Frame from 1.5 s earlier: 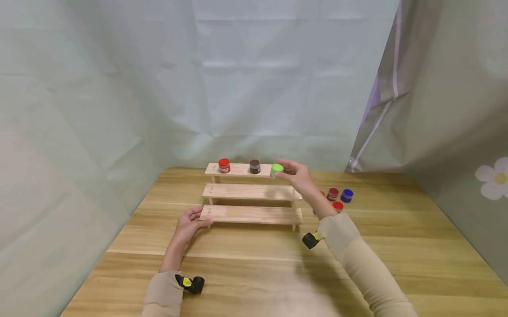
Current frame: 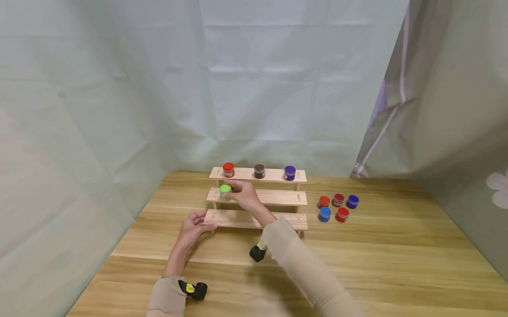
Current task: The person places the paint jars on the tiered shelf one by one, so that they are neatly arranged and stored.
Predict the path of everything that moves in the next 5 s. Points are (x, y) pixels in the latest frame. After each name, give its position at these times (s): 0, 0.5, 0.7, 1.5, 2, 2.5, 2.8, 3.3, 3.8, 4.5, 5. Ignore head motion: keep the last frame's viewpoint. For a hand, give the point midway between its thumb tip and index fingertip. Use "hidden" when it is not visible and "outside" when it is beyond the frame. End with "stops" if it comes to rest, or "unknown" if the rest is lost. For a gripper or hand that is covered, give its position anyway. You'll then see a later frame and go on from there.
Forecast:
right hand: (214, 188) (212, 189) (213, 189) (214, 188) (222, 188) (234, 185) (243, 186) (256, 193) (270, 195) (296, 196) (322, 197)

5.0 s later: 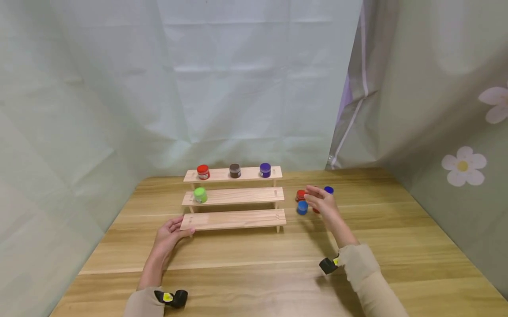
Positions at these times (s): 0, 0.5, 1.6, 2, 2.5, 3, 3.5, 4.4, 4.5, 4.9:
red paint jar: (316, 210) (316, 210) (318, 206) (318, 206) (315, 204) (305, 197) (283, 192) (245, 191) (244, 192) (239, 192)
right hand: (298, 191) (310, 195) (308, 203) (308, 203) (306, 201) (295, 193) (273, 188) (234, 189) (232, 189) (227, 191)

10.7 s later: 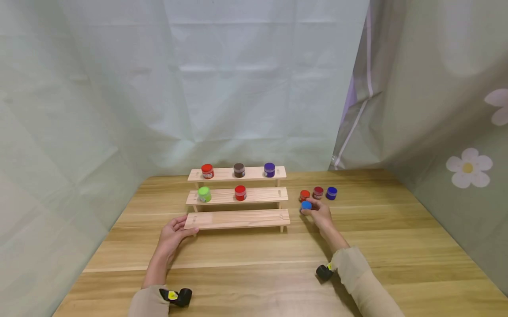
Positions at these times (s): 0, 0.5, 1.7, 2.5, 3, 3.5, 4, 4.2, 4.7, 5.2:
light blue paint jar: (306, 208) (306, 208) (306, 197) (290, 192) (274, 189) (262, 190) (268, 190) stops
right hand: (296, 205) (298, 205) (296, 194) (280, 188) (263, 186) (251, 186) (255, 186) (257, 186) stops

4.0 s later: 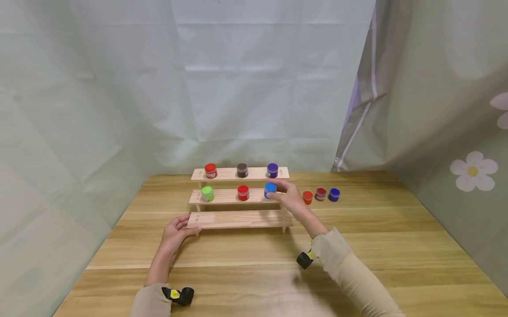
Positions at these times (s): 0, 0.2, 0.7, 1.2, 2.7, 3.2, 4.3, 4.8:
right hand: (258, 186) (260, 186) (263, 188) (262, 189) (277, 190) (294, 188) (313, 192) (314, 191)

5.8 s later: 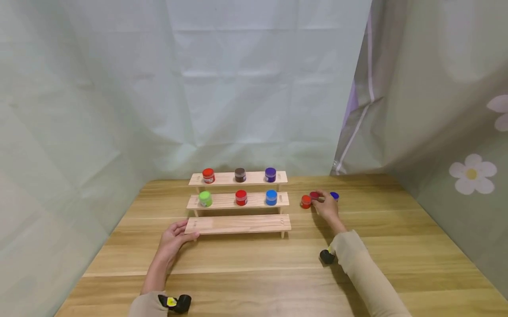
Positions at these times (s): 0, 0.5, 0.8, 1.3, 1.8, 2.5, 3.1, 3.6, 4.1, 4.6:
dark crimson paint jar: (314, 197) (316, 197) (317, 196) (316, 193) (307, 187) (283, 182) (257, 189) (231, 206) (213, 216) (204, 222)
right hand: (307, 196) (307, 198) (309, 196) (308, 191) (299, 185) (274, 181) (248, 188) (222, 204) (204, 215) (194, 221)

